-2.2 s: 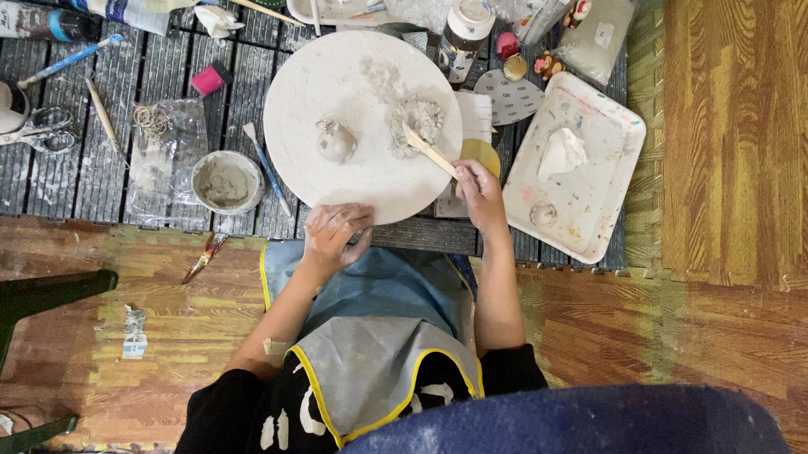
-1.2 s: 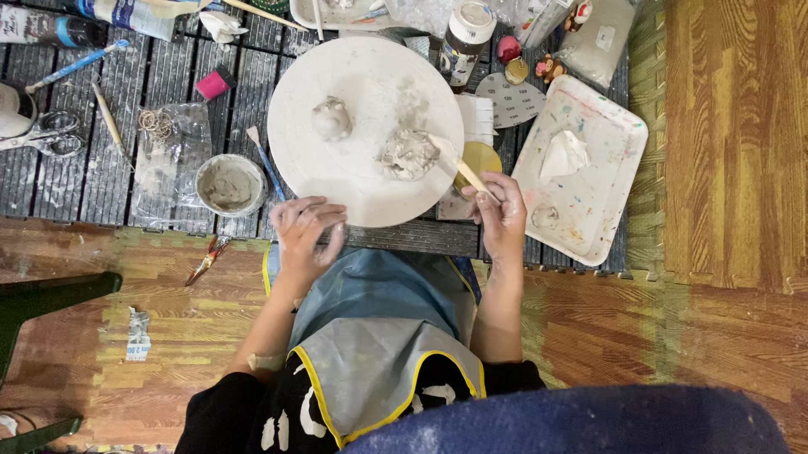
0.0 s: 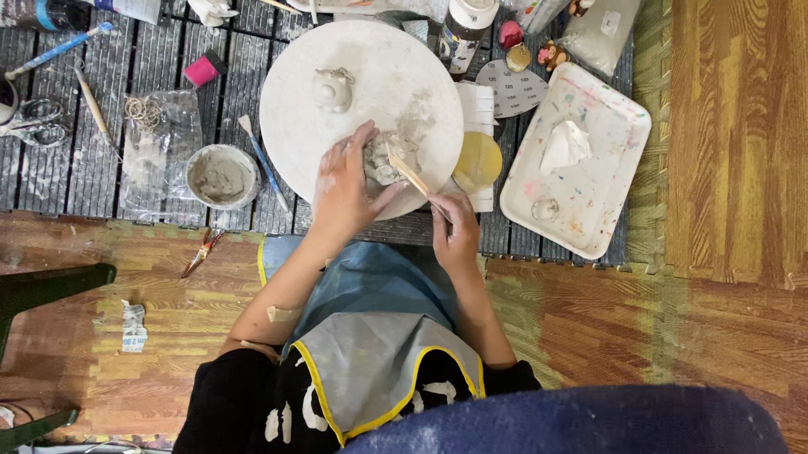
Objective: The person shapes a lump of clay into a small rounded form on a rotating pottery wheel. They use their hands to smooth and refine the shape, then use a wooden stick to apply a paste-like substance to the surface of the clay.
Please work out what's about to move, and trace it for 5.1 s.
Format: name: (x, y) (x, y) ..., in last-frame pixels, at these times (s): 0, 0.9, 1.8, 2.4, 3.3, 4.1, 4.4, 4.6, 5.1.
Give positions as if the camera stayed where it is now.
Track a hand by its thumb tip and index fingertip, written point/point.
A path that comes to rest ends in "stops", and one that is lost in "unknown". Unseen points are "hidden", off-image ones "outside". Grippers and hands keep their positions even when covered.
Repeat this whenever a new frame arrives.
wooden sculpting stick: (415, 180) (444, 200) (429, 176) (414, 179) (420, 168) (425, 162) (425, 159) (428, 163) (427, 168)
rough lump of wet clay: (390, 158) (391, 159) (376, 165) (378, 166) (377, 167) (375, 165) (372, 167) stops
left hand: (402, 186)/(368, 122) (402, 188)/(370, 124) (386, 198)/(352, 130) (387, 197)/(346, 129) (389, 196)/(348, 131) (387, 194)/(348, 132) (387, 194)/(347, 149) (384, 187)/(338, 154) (378, 165)/(333, 153)
right hand: (434, 205)/(433, 195) (467, 222)/(465, 211) (465, 197)/(460, 185) (446, 192)/(436, 181) (454, 182)/(448, 173) (448, 176)/(445, 162) (452, 171)/(448, 160) (456, 176)/(452, 165) (454, 180)/(452, 170)

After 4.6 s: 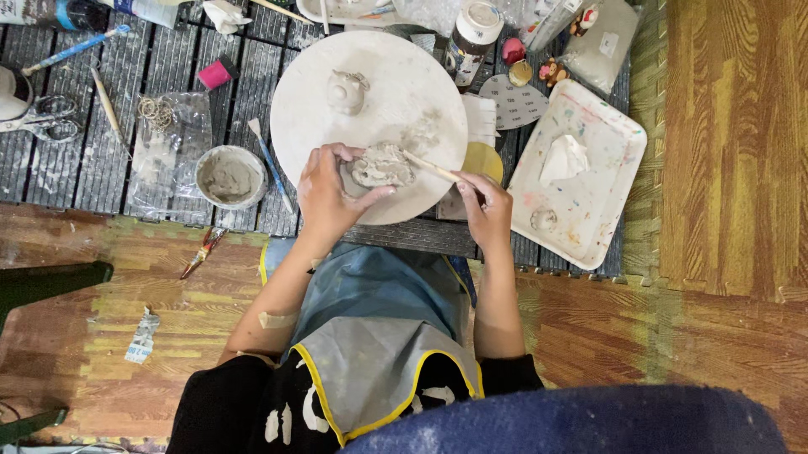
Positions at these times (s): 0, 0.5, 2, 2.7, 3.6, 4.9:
wooden sculpting stick: (434, 169) (433, 174) (425, 145) (428, 178) (446, 179) (379, 192)
rough lump of wet clay: (379, 168) (377, 166) (375, 166) (390, 168) (380, 173) (357, 170)
left hand: (392, 190)/(349, 156) (387, 169)/(344, 155) (367, 169)/(350, 141) (382, 200)/(350, 146) (350, 197)/(334, 156) (357, 193)/(331, 155)
right hand: (461, 182)/(458, 171) (460, 186)/(457, 177) (454, 141)/(453, 137) (455, 188)/(448, 182) (467, 198)/(466, 186) (400, 220)/(395, 206)

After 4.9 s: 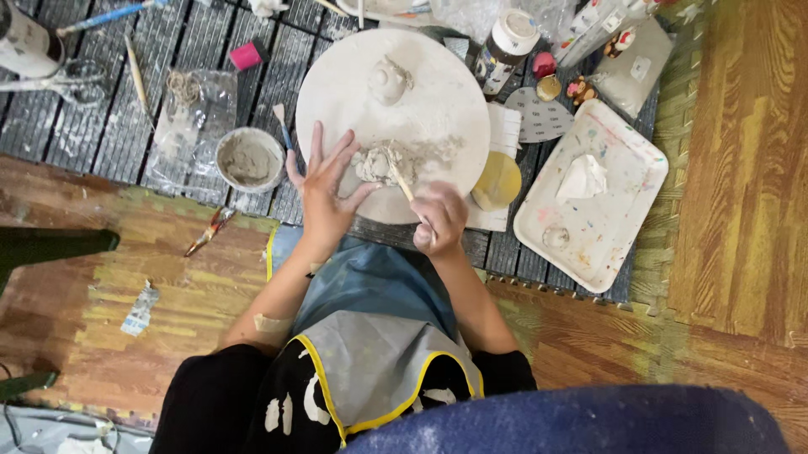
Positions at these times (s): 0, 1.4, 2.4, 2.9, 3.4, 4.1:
wooden sculpting stick: (405, 188) (467, 157) (465, 179) (414, 173) (386, 178) (419, 179)
rough lump of wet clay: (384, 164) (433, 124) (416, 170) (357, 159) (358, 158) (378, 175)
small rounded clay figure: (389, 81) (364, 119) (374, 89) (407, 78) (403, 77) (380, 79)
left hand: (381, 187)/(359, 147) (441, 144)/(450, 128) (412, 190)/(412, 133) (371, 202)/(355, 157) (375, 182)/(351, 162) (376, 207)/(355, 169)
right hand: (424, 217)/(419, 204) (523, 157)/(488, 174) (556, 175)/(507, 190) (492, 167)/(451, 184) (443, 198)/(414, 205) (506, 189)/(468, 197)

